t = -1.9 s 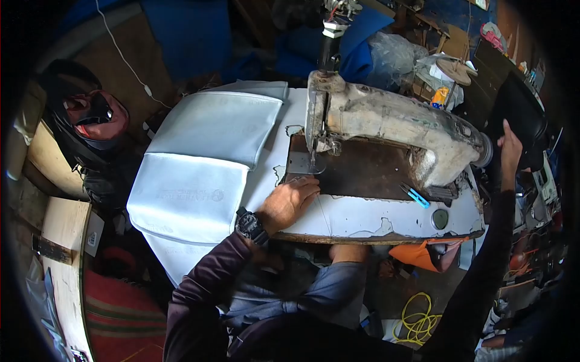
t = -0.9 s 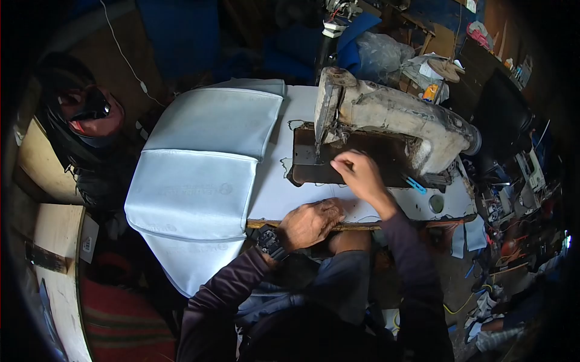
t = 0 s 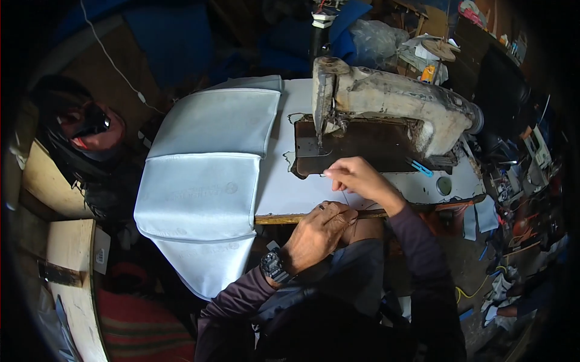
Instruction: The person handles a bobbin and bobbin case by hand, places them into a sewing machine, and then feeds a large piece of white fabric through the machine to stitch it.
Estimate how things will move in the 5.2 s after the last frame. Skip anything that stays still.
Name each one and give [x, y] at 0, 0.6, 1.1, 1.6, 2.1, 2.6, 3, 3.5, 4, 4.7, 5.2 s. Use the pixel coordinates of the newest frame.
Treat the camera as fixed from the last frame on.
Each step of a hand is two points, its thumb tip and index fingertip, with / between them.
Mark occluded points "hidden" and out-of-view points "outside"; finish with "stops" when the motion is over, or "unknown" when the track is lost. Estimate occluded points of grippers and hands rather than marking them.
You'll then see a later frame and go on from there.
large white fabric piece: [205, 172] [205, 172] [201, 181] [218, 177] [234, 177] [246, 161] [254, 152] [264, 148] [266, 149] [250, 160] [243, 167]
thin sewing thread: [343, 192] [333, 168] [327, 153] [327, 153] [327, 153] [327, 153] [327, 153] hidden hidden hidden hidden
left hand: [346, 225]/[351, 213] [308, 168]/[312, 156] [250, 184]/[253, 163] [274, 169]/[279, 153] [300, 164]/[306, 149] [308, 141]/[306, 135] [314, 117]/[315, 113] [315, 111]/[319, 106] [314, 110]/[318, 105] [281, 161]/[284, 146] [224, 170]/[222, 158]
right hand: [328, 170]/[333, 182] [369, 134]/[369, 131] [257, 250]/[256, 232] [278, 268]/[270, 263] [319, 223]/[308, 208] [320, 212]/[316, 199] [329, 186]/[323, 170] [332, 173]/[324, 161] [330, 175]/[325, 162] [450, 125]/[451, 130] [484, 123]/[477, 125]

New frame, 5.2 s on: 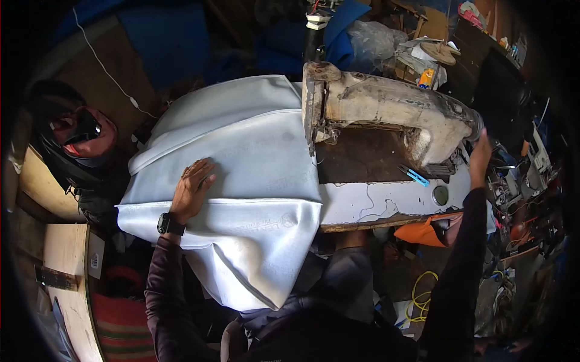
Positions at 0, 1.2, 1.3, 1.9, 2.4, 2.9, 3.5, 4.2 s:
large white fabric piece: [234, 174] [244, 173] [242, 173] [239, 177] [238, 177] [238, 177] [237, 177] [242, 189]
blue thread snips: [416, 176] [418, 168] [415, 162] [332, 155] [325, 149] [323, 148] [355, 146] [387, 145]
right hand: [484, 130]/[476, 131] [412, 179]/[413, 176] [409, 173]/[408, 166] [329, 162]/[338, 156] [327, 156]/[330, 159] [324, 154]/[330, 157] [357, 140]/[363, 144] [305, 278]/[303, 278]

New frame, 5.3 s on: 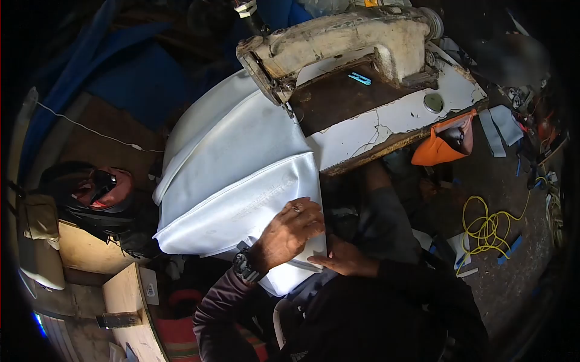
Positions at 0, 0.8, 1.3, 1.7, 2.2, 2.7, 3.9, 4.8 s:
large white fabric piece: [240, 176] [234, 168] [235, 167] [234, 163] [234, 162] [235, 159] [239, 160] [250, 178]
left hand: [309, 233]/[320, 229] [315, 235]/[307, 238] [288, 172]/[301, 156] [287, 173]/[299, 158] [285, 167]/[299, 152] [282, 154]/[295, 142] [270, 144]/[280, 130] [197, 176]/[194, 175]
right hand: [312, 258]/[322, 248] [320, 176]/[307, 162] [311, 192]/[305, 174] [312, 188]/[302, 171] [312, 182]/[302, 164] [309, 169]/[298, 151] [312, 187]/[301, 171] [319, 247]/[330, 231]

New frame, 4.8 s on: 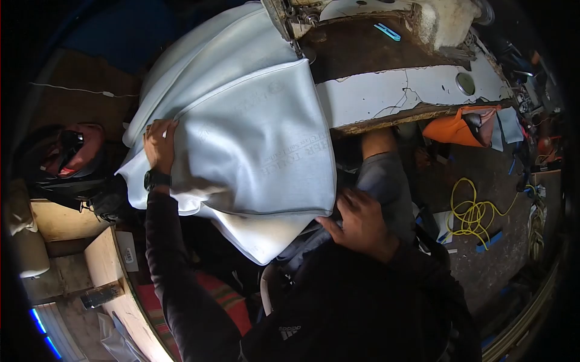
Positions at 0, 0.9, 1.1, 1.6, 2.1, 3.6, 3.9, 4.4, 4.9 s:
large white fabric piece: [240, 127] [234, 132] [233, 123] [224, 116] [213, 117] [216, 89] [216, 88] [216, 85] [220, 89]
left hand: [174, 123]/[171, 122] [296, 229]/[315, 217] [317, 240]/[323, 217] [301, 226]/[318, 205] [278, 225]/[292, 212] [281, 87]/[295, 75] [279, 86]/[293, 72] [276, 76]/[292, 63] [277, 74]/[290, 58]
right hand: [321, 219]/[336, 200] [313, 232]/[317, 226] [317, 236]/[310, 222] [283, 154]/[277, 150] [312, 197]/[305, 185] [293, 139]/[280, 114] [291, 132]/[280, 109] [289, 122]/[280, 101] [317, 119]/[306, 100]

